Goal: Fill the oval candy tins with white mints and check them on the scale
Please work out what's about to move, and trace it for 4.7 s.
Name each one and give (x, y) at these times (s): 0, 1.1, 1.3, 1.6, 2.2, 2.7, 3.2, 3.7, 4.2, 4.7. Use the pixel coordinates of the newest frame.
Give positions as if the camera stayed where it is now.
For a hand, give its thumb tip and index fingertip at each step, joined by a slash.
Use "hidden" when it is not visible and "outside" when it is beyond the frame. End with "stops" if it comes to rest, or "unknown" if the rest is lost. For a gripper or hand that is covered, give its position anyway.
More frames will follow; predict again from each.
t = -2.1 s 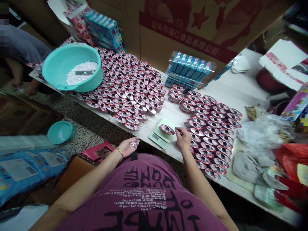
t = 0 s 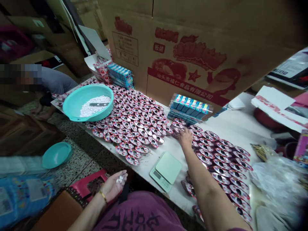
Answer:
oval pink candy tin: (179, 132) (172, 172) (172, 172) (172, 172) (173, 143) (168, 140) stops
oval pink candy tin: (178, 126) (178, 126) (178, 126) (178, 126) (178, 126) (176, 126) (169, 162) (171, 172) stops
left hand: (123, 174)/(124, 172) (136, 175)/(144, 180) (138, 178)/(144, 184) (146, 179)/(148, 184) (130, 171)/(130, 173) (124, 172)/(124, 173) (142, 172)/(145, 167) (139, 191)/(145, 182) (138, 199)/(146, 186) (143, 199)/(149, 187)
right hand: (180, 135)/(179, 135) (137, 196)/(133, 190) (138, 196)/(136, 194) (142, 198)/(139, 192) (174, 149)/(175, 142) (179, 129)/(177, 127) (175, 168)/(173, 165) (141, 195)/(138, 191) (139, 199)/(137, 198) (142, 198)/(140, 196)

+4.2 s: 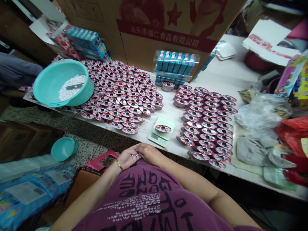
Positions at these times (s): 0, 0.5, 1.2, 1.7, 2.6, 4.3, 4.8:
left hand: (137, 154)/(143, 144) (142, 153)/(146, 144) (145, 143)/(149, 135) (138, 145)/(140, 141) (147, 135)/(148, 137) (140, 136)/(141, 138) (141, 141)/(145, 144)
right hand: (139, 154)/(137, 154) (142, 153)/(139, 153) (165, 129)/(162, 128) (176, 132)/(173, 130) (160, 130)/(160, 125) unknown

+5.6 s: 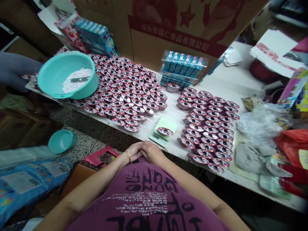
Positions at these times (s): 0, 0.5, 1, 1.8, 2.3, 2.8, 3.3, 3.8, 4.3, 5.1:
oval pink candy tin: (165, 132) (164, 128) (152, 136) (151, 137) (166, 127) (168, 128) (168, 128) (167, 126) (170, 85) (164, 86)
oval pink candy tin: (173, 87) (173, 87) (173, 87) (173, 87) (173, 87) (173, 87) (173, 87) (173, 87) (174, 91) (175, 99)
left hand: (146, 146)/(147, 145) (148, 140)/(149, 141) (151, 137)/(152, 136) (148, 138)/(150, 137) (150, 135)/(151, 134) (141, 141)/(144, 143) (141, 144)/(144, 145) (141, 140)/(143, 141) (129, 138)/(131, 139) (137, 135)/(138, 131)
right hand: (142, 151)/(141, 151) (165, 131)/(165, 123) (160, 131)/(157, 130) (164, 129)/(159, 130) (166, 132)/(168, 133) (139, 147)/(134, 148) (140, 149)/(139, 153) (168, 132)/(170, 122) (173, 89)/(172, 84) (177, 105)/(176, 105)

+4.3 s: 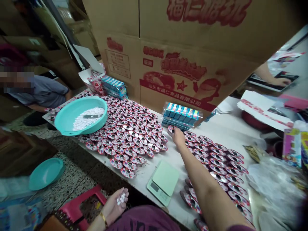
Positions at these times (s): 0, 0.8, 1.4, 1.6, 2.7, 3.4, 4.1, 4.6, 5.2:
oval pink candy tin: (175, 137) (176, 148) (171, 177) (171, 177) (168, 186) (158, 189) (170, 182) stops
left hand: (125, 189)/(126, 191) (134, 187)/(136, 181) (145, 210)/(150, 198) (141, 216)/(147, 204) (156, 193)/(156, 194) (153, 190)/(151, 191) (147, 191)/(150, 196) (140, 207)/(143, 203) (143, 204)/(145, 200)
right hand: (174, 134)/(173, 129) (178, 154)/(177, 152) (144, 210)/(142, 208) (141, 212)/(139, 210) (171, 179)/(168, 173) (165, 184)/(162, 187) (155, 192)/(156, 193) (140, 221)/(137, 218) (155, 200)/(153, 192)

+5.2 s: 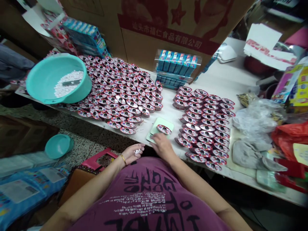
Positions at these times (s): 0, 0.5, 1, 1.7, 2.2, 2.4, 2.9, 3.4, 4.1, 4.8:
oval pink candy tin: (164, 130) (155, 135) (153, 133) (163, 129) (163, 129) (163, 129) (164, 124) (161, 85) (165, 87) (165, 87)
oval pink candy tin: (180, 103) (180, 103) (180, 103) (180, 103) (180, 103) (180, 103) (180, 103) (176, 107) (167, 115) (165, 128)
left hand: (142, 147)/(144, 145) (147, 136)/(148, 139) (148, 133)/(150, 133) (142, 142)/(144, 143) (133, 147)/(136, 143) (132, 146)/(135, 142) (131, 142)/(132, 139) (119, 147)/(118, 142) (137, 134)/(138, 130) (141, 154)/(145, 147)
right hand: (152, 143)/(150, 138) (163, 128)/(159, 126) (162, 130)/(159, 131) (141, 146)/(139, 145) (169, 133)/(173, 123) (164, 136)/(168, 124) (166, 125)/(166, 119) (166, 87)/(165, 82) (172, 117)/(171, 119) (141, 153)/(141, 154)

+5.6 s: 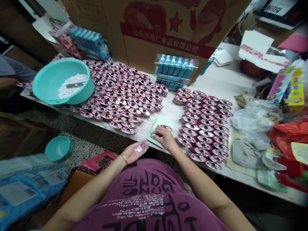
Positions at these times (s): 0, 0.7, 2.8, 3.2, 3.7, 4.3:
oval pink candy tin: (164, 129) (153, 136) (164, 128) (164, 128) (164, 129) (162, 128)
left hand: (141, 144)/(145, 142) (151, 137)/(149, 142) (141, 144)/(141, 146) (142, 143)/(143, 145) (144, 148)/(146, 145) (140, 145)/(141, 144)
right hand: (155, 136)/(152, 135) (158, 131)/(155, 129) (141, 149)/(141, 149) (172, 128)/(169, 126) (172, 138)/(171, 132) (165, 132)/(165, 125)

